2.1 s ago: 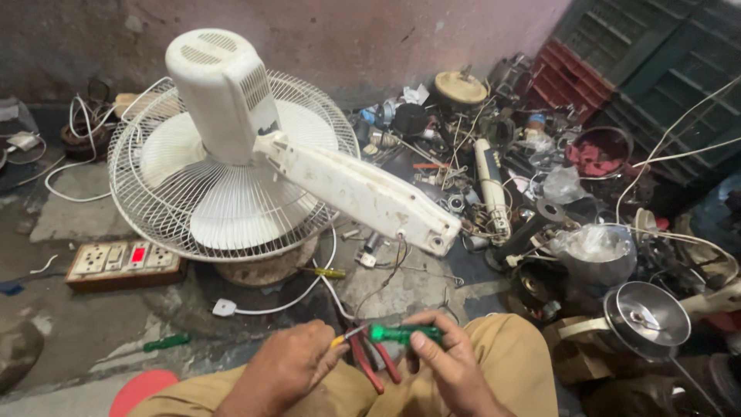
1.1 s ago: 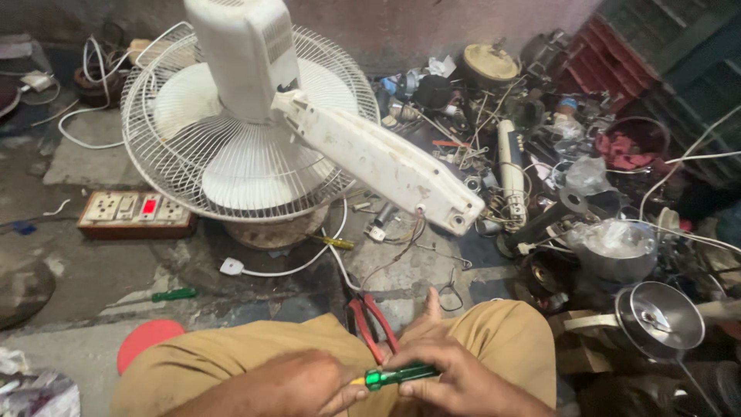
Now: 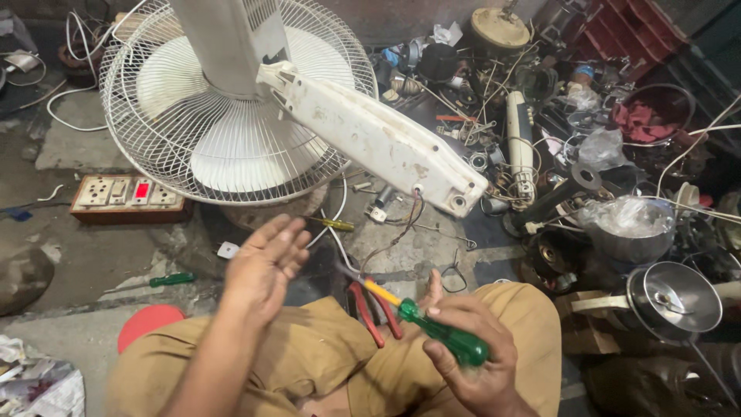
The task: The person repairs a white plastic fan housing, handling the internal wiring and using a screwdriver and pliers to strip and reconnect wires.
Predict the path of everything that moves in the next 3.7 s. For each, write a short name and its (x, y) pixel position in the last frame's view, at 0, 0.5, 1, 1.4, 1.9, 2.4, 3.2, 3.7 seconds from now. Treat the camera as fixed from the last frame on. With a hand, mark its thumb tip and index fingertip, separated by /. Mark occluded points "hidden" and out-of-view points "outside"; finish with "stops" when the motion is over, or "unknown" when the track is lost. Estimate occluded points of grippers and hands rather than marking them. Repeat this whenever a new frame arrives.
green-handled screwdriver with yellow shaft: (415, 313) (385, 315) (377, 328) (376, 329) (390, 305) (399, 319) (581, 345) (503, 212)
white plastic fan: (252, 95) (252, 95) (252, 95) (252, 95) (252, 95) (252, 95) (252, 95) (250, 78)
white power cord with plug: (338, 243) (321, 245) (306, 255) (300, 259) (305, 259) (319, 258) (309, 257) (309, 257)
left hand: (284, 237)/(286, 222) (304, 238)/(329, 249) (300, 242)/(324, 252) (308, 246)/(328, 253) (324, 244)/(338, 250) (329, 237)/(344, 246) (339, 208)/(341, 198) (150, 160)/(166, 174)
right hand: (427, 339)/(433, 309) (397, 355)/(432, 349) (398, 359)/(429, 355) (400, 360)/(434, 356) (407, 337)/(445, 315) (403, 354)/(449, 337) (528, 310)/(587, 311) (470, 196)/(501, 165)

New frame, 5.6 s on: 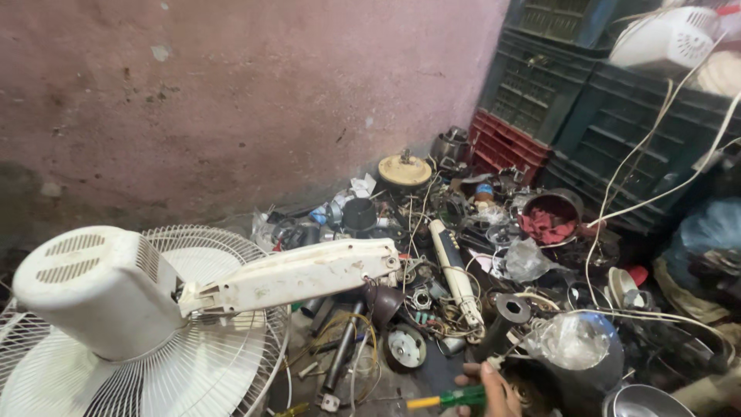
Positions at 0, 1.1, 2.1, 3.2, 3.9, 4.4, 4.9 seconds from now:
green-handled screwdriver with yellow shaft: (449, 398) outside outside (402, 368) (391, 360) (397, 355) (403, 359)
left hand: (291, 394)/(293, 396) (316, 376)/(346, 376) (335, 367)/(354, 373) (363, 286)/(376, 286) (361, 288)/(372, 287) (338, 291)/(337, 280) (344, 293)/(345, 278)
right hand: (486, 366)/(471, 369) outside outside (408, 405)/(416, 370) (398, 397)/(406, 360) (402, 390)/(412, 353) (411, 395)/(420, 358)

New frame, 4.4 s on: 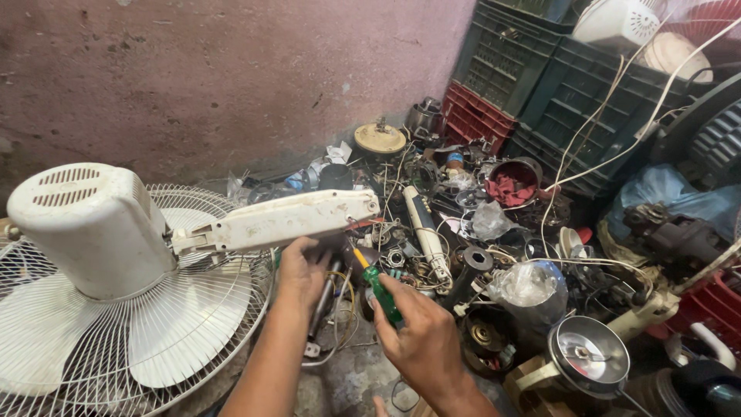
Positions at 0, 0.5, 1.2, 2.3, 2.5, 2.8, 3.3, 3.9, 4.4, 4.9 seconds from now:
green-handled screwdriver with yellow shaft: (373, 278) (378, 279) (397, 308) (414, 323) (418, 323) (417, 330) (408, 343) (390, 297) (381, 286) (366, 276)
white power cord with plug: (336, 319) (338, 319) (336, 319) (333, 339) (336, 338) (338, 337) (337, 330) (342, 324) stops
left hand: (314, 242)/(313, 233) (321, 243)/(321, 230) (328, 263)/(335, 260) (320, 282)/(328, 285) (319, 284)/(330, 292) (325, 290)/(331, 295) (333, 281)/(345, 288) (343, 240)/(352, 242) (341, 240)/(350, 241) (333, 239)/(342, 240)
right hand: (377, 306)/(385, 276) (385, 308)/(393, 277) (416, 335)/(418, 306) (448, 342)/(442, 322) (454, 336)/(444, 322) (450, 341)/(439, 328) (436, 360)/(425, 344) (396, 326)/(404, 301) (384, 314)/(391, 288) (367, 300)/(376, 274)

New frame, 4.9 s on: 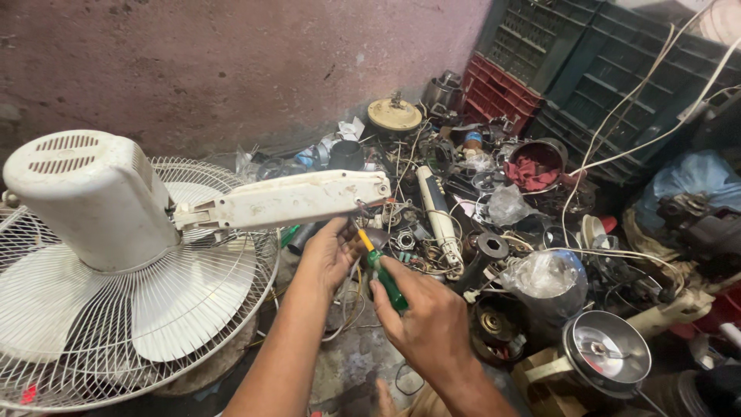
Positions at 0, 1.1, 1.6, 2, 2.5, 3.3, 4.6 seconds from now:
green-handled screwdriver with yellow shaft: (375, 259) (358, 254) (339, 259) (344, 259) (426, 292) (371, 372) (351, 372)
white power cord with plug: (345, 303) (342, 307) (342, 306) (342, 306) (339, 308) (353, 302) (351, 283)
left hand: (342, 217)/(351, 218) (329, 224)/(325, 211) (329, 225)/(327, 214) (328, 224)/(327, 214) (327, 259)/(324, 249) (366, 228)/(362, 227) (355, 240)/(357, 235)
right hand: (376, 285)/(386, 258) (375, 260)/(388, 239) (372, 264)/(379, 238) (370, 265)/(382, 247) (449, 298)/(456, 288) (373, 333)/(378, 316) (374, 234)/(368, 241)

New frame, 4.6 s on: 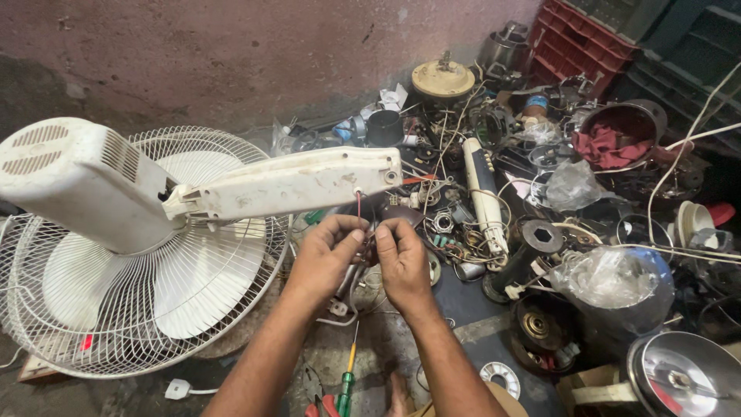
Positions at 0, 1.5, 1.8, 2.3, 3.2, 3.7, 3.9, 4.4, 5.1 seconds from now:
white power cord with plug: (352, 284) (348, 282) (348, 292) (349, 277) (343, 298) (354, 294) (356, 291) (356, 283) (335, 293)
left hand: (361, 234)/(365, 228) (355, 248)/(350, 233) (359, 248)/(363, 232) (354, 244)/(360, 237) (356, 252)/(360, 241) (365, 253)/(370, 238) (365, 255)/(369, 236) (361, 286)/(363, 261) (335, 308)/(339, 301)
right hand: (381, 229)/(375, 236) (365, 247)/(374, 244) (370, 242)/(374, 246) (376, 239)/(363, 242) (365, 244)/(367, 245) (377, 236)/(371, 246) (384, 237)/(376, 239) (398, 233)/(378, 235) (350, 271)/(350, 267)

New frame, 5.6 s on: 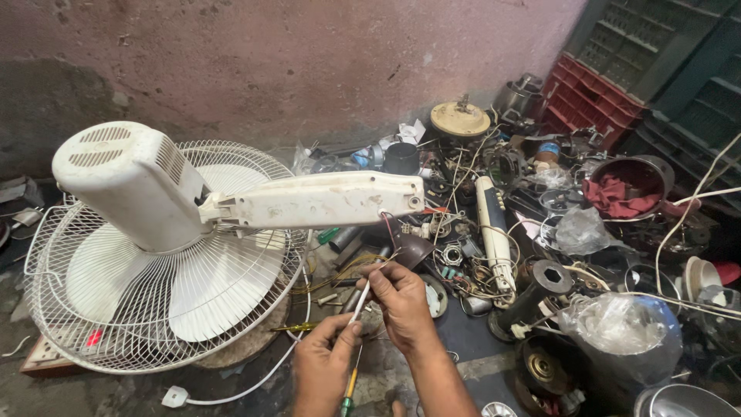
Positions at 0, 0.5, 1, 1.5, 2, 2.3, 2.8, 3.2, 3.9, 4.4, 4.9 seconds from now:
white plastic fan: (195, 231) (195, 231) (195, 231) (195, 231) (195, 231) (195, 231) (194, 227) (185, 230) (191, 228) (193, 244) (167, 252)
white power cord with plug: (360, 303) (358, 305) (355, 297) (357, 297) (370, 315) (368, 320) stops
left hand: (356, 325)/(357, 318) (356, 326)/(358, 318) (352, 320)/(355, 312) (354, 322)/(351, 305) (291, 382)/(283, 359) (275, 388)/(266, 356) (325, 238)/(334, 165) (321, 239)/(331, 169) (318, 246)/(331, 182) (312, 261)/(308, 196) (246, 334)/(184, 292)
right hand: (374, 275)/(366, 273) (374, 277)/(367, 273) (381, 278)/(371, 262) (394, 265)/(391, 248) (407, 264)/(405, 252) (409, 265)/(407, 256) (409, 227)/(435, 171) (403, 225)/(419, 174) (402, 256)/(427, 213) (405, 277)/(410, 254) (394, 284)/(393, 270)

